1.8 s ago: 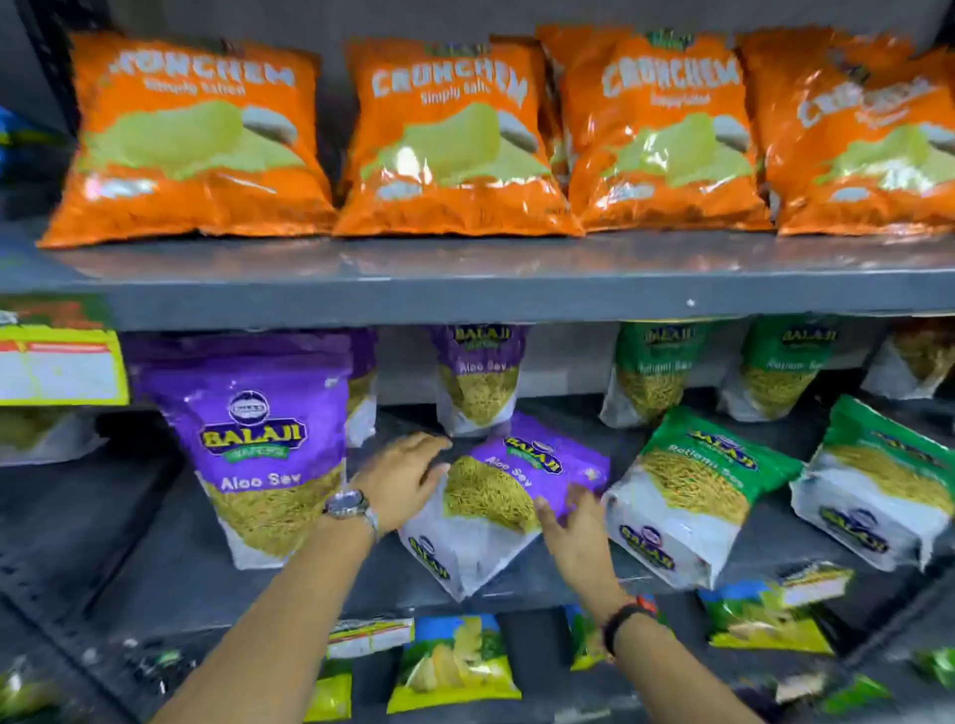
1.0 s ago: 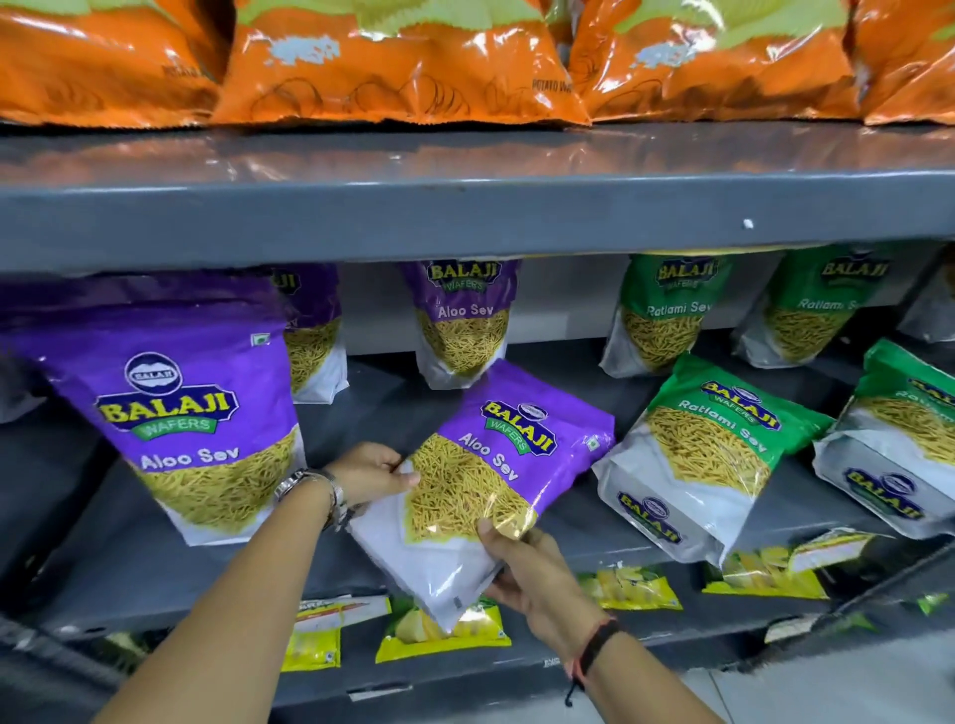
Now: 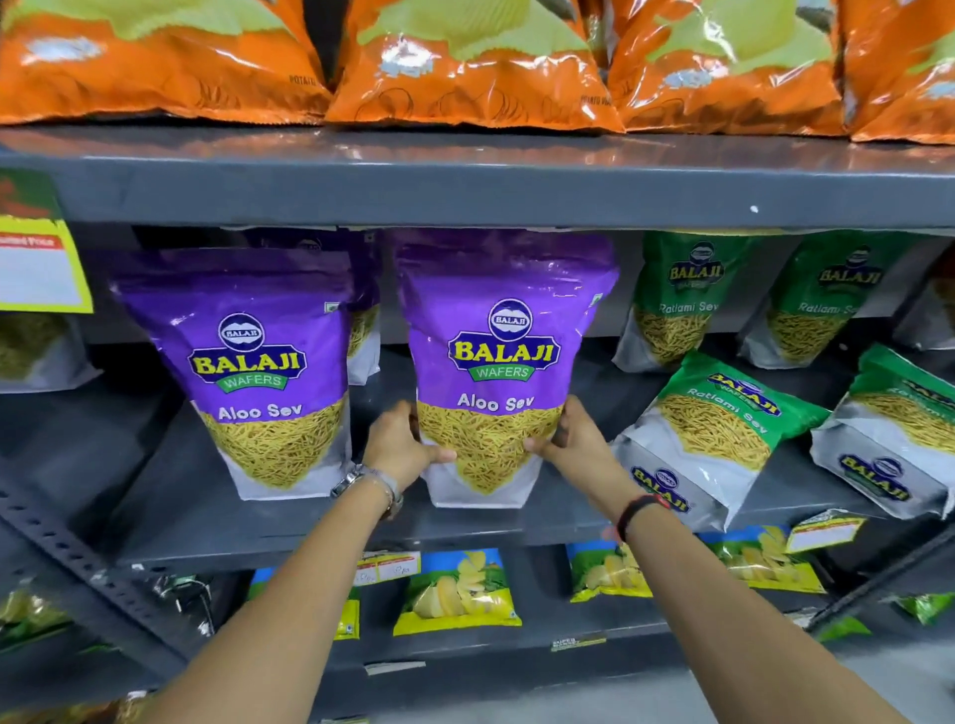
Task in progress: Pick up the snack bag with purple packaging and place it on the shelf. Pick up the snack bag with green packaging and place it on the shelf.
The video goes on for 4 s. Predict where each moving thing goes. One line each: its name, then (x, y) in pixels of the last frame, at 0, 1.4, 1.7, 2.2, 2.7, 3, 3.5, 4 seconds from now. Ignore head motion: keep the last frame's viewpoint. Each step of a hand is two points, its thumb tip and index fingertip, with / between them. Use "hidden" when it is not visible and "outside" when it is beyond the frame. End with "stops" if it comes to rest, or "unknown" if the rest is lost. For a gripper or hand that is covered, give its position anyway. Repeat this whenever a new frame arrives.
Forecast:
purple Balaji Aloo Sev bag: (494, 373) (478, 361) (478, 361) (478, 361) (478, 361) (478, 361) (478, 361) hidden
green Balaji Ratlami Sev bag: (712, 439) (715, 434) (721, 443) (779, 424) (754, 403) (718, 355) (701, 353) (693, 354)
left hand: (459, 451)/(431, 418) (681, 415)/(656, 430) (684, 446)/(663, 448) (716, 522)/(701, 460) (699, 491)/(673, 439) (685, 434)/(649, 394) (692, 460)/(684, 461) (895, 404)/(868, 404)
right hand: (520, 447)/(535, 403) (723, 429)/(720, 455) (735, 453)/(726, 453) (790, 501)/(789, 452) (765, 470)/(768, 428) (730, 405)/(734, 371) (745, 404)/(748, 357) outside

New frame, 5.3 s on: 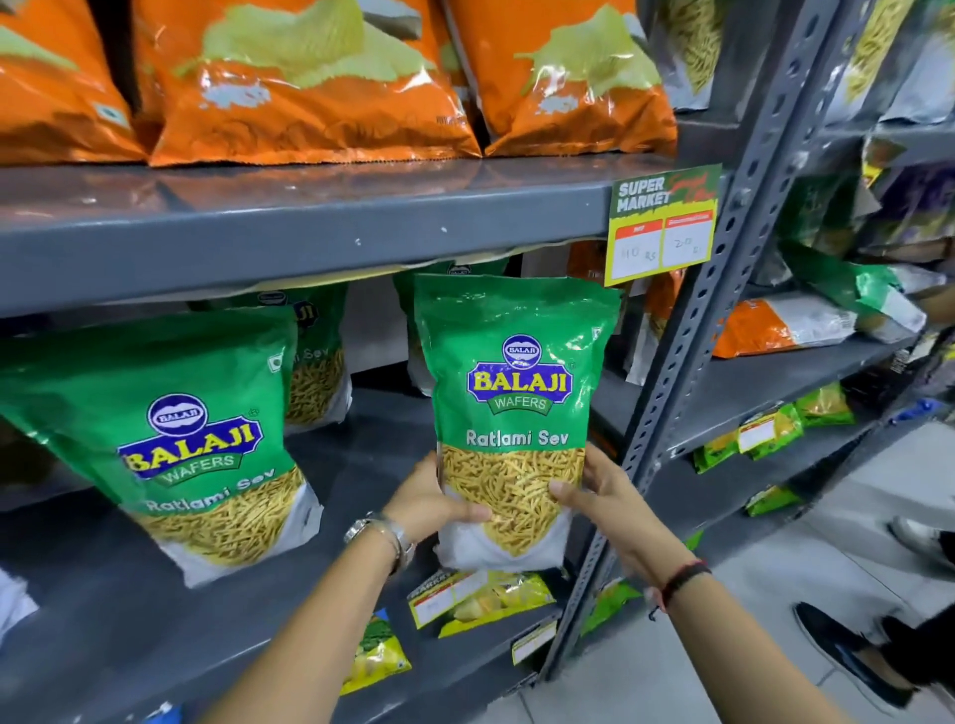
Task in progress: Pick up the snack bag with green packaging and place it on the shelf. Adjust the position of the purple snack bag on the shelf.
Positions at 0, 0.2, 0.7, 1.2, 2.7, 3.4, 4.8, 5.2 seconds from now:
green Balaji Ratlami Sev bag: (187, 448) (187, 448) (187, 448) (187, 448) (202, 442) (318, 425) (331, 419) (331, 419)
green Balaji Ratlami Sev bag: (512, 418) (488, 381) (467, 385) (527, 381) (343, 493) stops
left hand: (492, 514)/(474, 460) (470, 464)/(436, 422) (444, 505)/(415, 464) (492, 491)/(448, 455) (205, 578)/(136, 558) (297, 558)/(261, 512) (26, 638)/(22, 631) outside
right hand: (545, 487)/(545, 450) (519, 436)/(519, 399) (501, 479)/(506, 426) (536, 480)/(545, 430) (278, 562)/(304, 486) (364, 541)/(378, 483) (239, 571)/(238, 552) outside/(38, 580)

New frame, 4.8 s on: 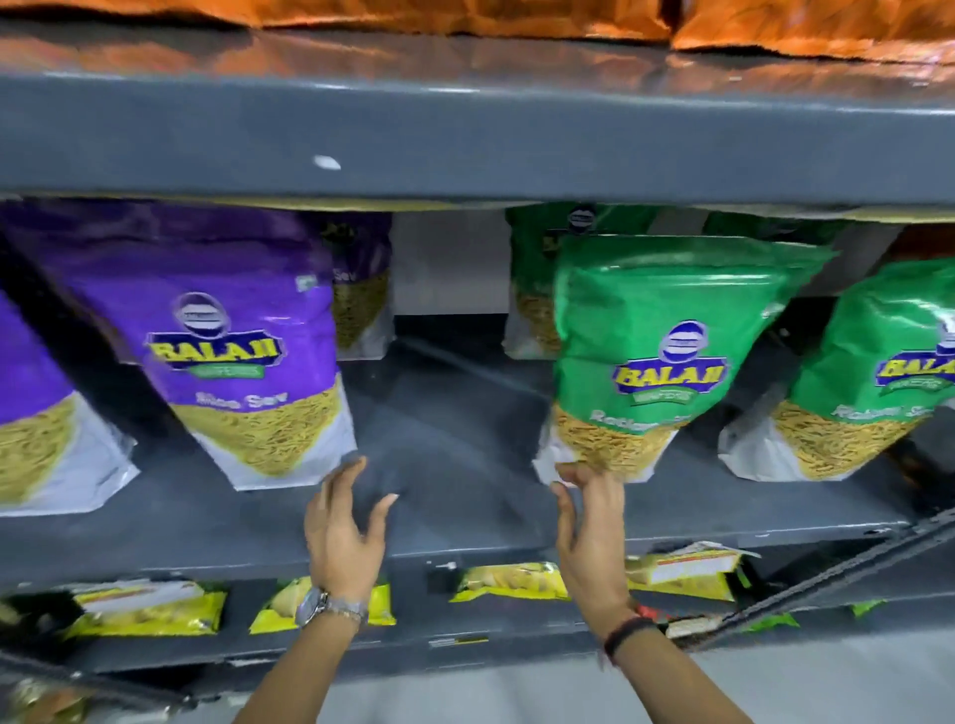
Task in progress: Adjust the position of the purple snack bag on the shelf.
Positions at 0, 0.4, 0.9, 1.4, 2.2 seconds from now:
purple Balaji Aloo Sev bag: (231, 358) (231, 358) (265, 368) (270, 367) (275, 366)
left hand: (394, 477)/(368, 466) (274, 507)/(217, 439) (272, 503)/(251, 449) (270, 500)/(251, 458) (274, 496)/(254, 457)
right hand: (555, 483)/(551, 465) (309, 504)/(363, 426) (324, 495)/(361, 441) (311, 495)/(356, 437) (319, 497)/(360, 437)

